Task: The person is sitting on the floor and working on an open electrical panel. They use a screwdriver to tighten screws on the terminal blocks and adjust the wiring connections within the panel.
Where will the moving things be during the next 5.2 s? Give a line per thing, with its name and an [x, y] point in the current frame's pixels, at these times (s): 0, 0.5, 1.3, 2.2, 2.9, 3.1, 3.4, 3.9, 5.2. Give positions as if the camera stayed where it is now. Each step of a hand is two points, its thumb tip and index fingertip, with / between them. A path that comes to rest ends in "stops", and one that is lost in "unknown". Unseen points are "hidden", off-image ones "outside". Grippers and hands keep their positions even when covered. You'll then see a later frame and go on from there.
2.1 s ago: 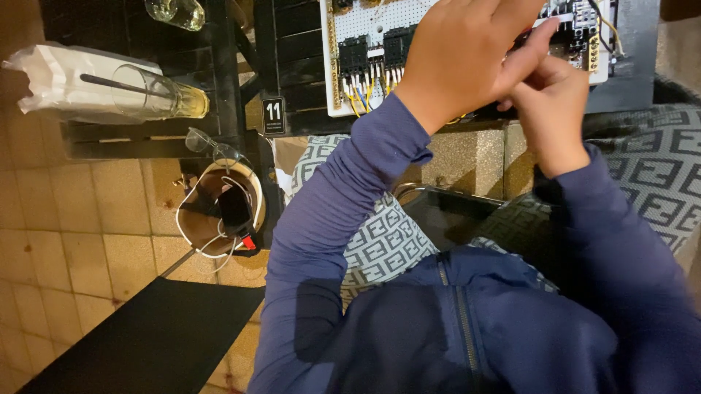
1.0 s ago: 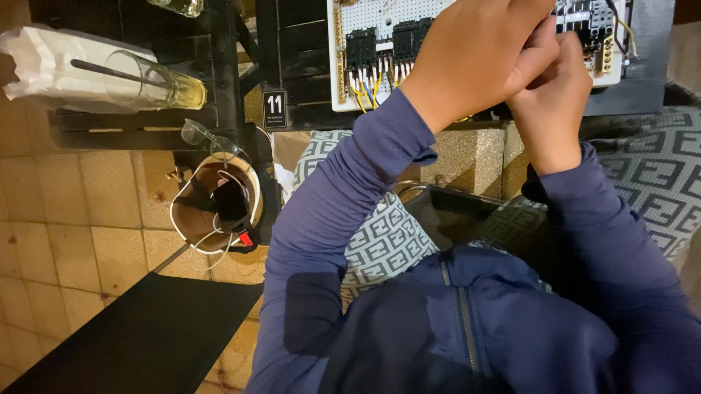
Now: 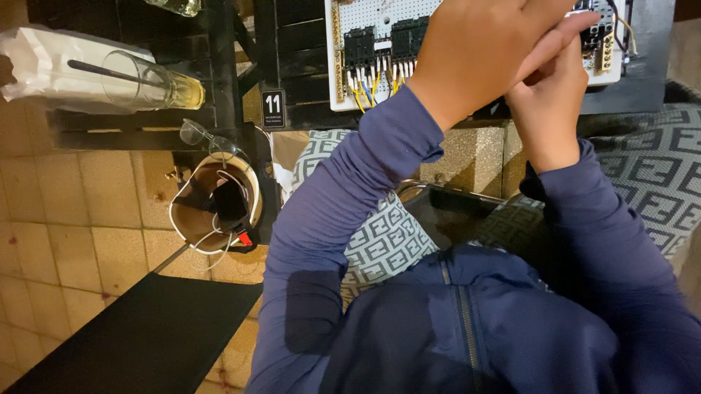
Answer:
left hand: [585, 21]/outside [493, 60]/[494, 39] [482, 93]/[482, 94] [483, 89]/[486, 90] [480, 87]/[482, 91] [480, 87]/[484, 88] [487, 85]/[486, 87] stops
right hand: [509, 51]/[532, 41] [509, 62]/[545, 51] [514, 64]/[550, 54] [507, 64]/[544, 49] stops

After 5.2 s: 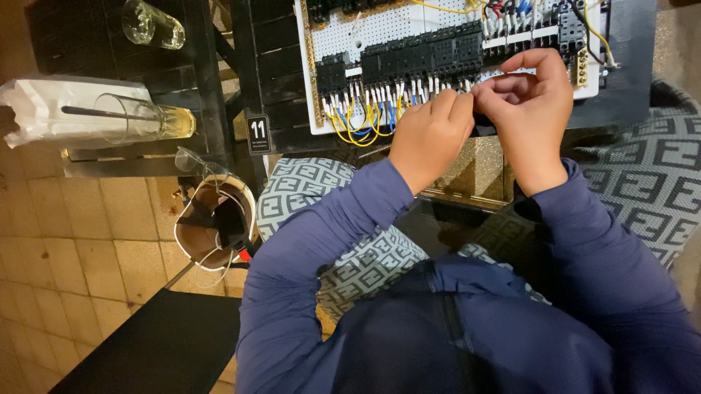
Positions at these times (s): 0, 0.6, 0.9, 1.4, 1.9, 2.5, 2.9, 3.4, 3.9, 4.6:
orange and blue screwdriver: hidden [373, 153] [373, 150] [372, 152] [373, 154] [375, 157] [397, 143] [427, 124] [459, 104] [418, 58]
short black wire with white ferrules: [473, 101] [472, 101] [471, 101] [472, 101] [471, 100] [471, 97] [471, 98] [472, 95] [471, 107] [453, 115]
left hand: [463, 108]/[462, 112] [465, 108]/[459, 116] [459, 110]/[458, 118] [456, 114]/[460, 115] [464, 107]/[460, 113] [464, 112]/[463, 106] [466, 109]/[460, 107] [467, 104]/[462, 101] [467, 107]/[461, 101] [426, 36]/[418, 20]
right hand: [480, 86]/[507, 72] [479, 90]/[509, 67] [479, 88]/[509, 73] [480, 89]/[510, 72] [481, 86]/[509, 66] [478, 85]/[506, 67] [476, 84]/[504, 67] [477, 82]/[504, 66] [476, 98]/[476, 107] [463, 101]/[469, 108]

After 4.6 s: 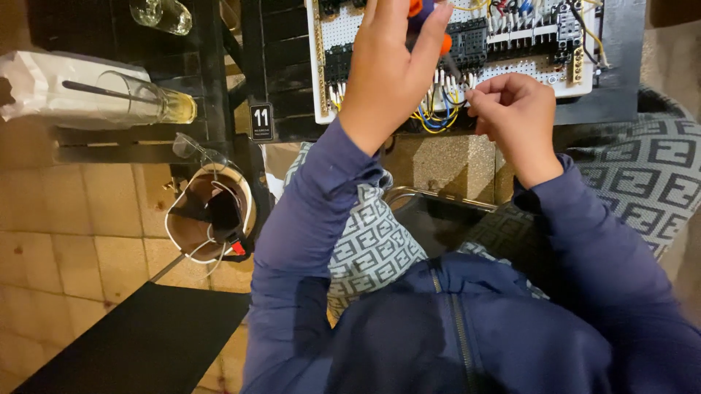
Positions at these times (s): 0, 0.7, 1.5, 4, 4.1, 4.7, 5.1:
orange and blue screwdriver: [434, 35] [450, 33] [468, 30] hidden hidden hidden outside
left hand: [443, 12]/outside [503, 59]/[531, 24] [495, 39]/[485, 12] [502, 44]/[511, 31] unknown
right hand: [467, 90]/[473, 98] [476, 96]/[482, 101] [474, 89]/[479, 97] [473, 78]/[485, 98] [471, 79]/[486, 101] [476, 85]/[482, 96] [472, 91]/[480, 87]

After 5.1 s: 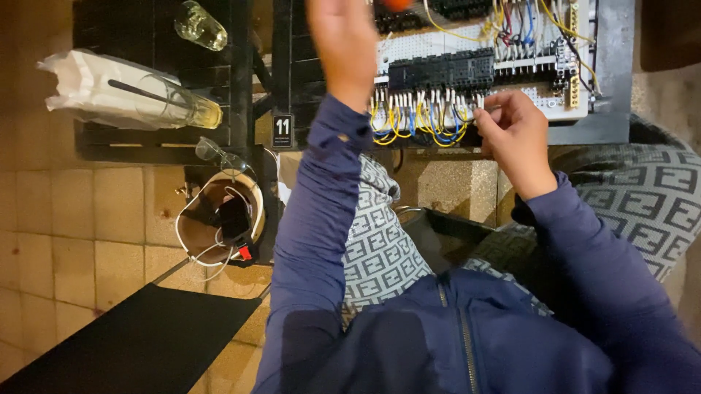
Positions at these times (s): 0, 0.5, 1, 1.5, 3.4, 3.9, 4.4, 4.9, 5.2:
orange and blue screwdriver: [395, 4] [310, 17] [333, 29] [315, 11] outside [320, 8] [323, 101] [360, 71] [386, 49]
short yellow wire with white ferrules: hidden hidden hidden hidden hidden [437, 8] [457, 92] [468, 96] [438, 126]
left hand: outside outside outside outside outside [420, 13]/[420, 13] [435, 81]/[437, 86] [406, 77]/[431, 28] [390, 45]/[381, 2]
right hand: [479, 109]/[486, 106] [475, 111]/[486, 109] [476, 114]/[488, 109] [474, 114]/[487, 108] [471, 113]/[487, 104] [468, 121]/[486, 106] [460, 111]/[486, 79] [469, 96]/[470, 99] [442, 127]/[439, 122]

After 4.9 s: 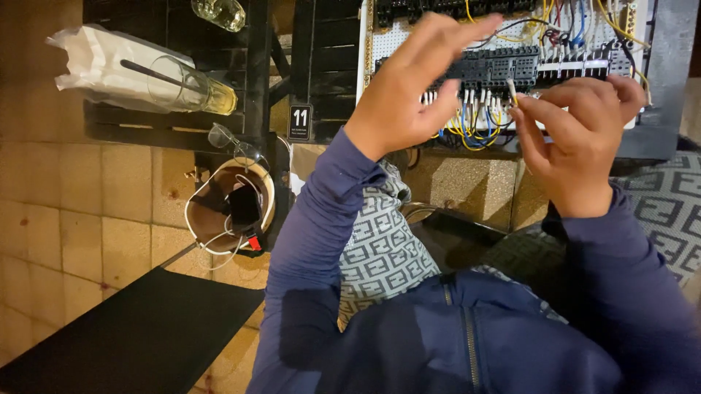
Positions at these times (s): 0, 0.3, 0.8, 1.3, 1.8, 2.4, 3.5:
orange and blue screwdriver: [402, 71] [435, 49] [487, 55] [507, 53] [508, 29] [511, 48] [511, 51]
short yellow wire with white ferrules: [514, 103] [474, 132] [487, 117] [495, 115] stops
left hand: [452, 80]/[492, 30] [440, 45]/outside [502, 61]/[514, 19] [518, 61]/[536, 19] [528, 51]/[554, 17] [547, 48]/[521, 34] [547, 46]/[525, 31]
right hand: [514, 103]/[516, 107] [477, 133]/[476, 128] [490, 122]/[493, 120] [496, 118]/[496, 114] stops

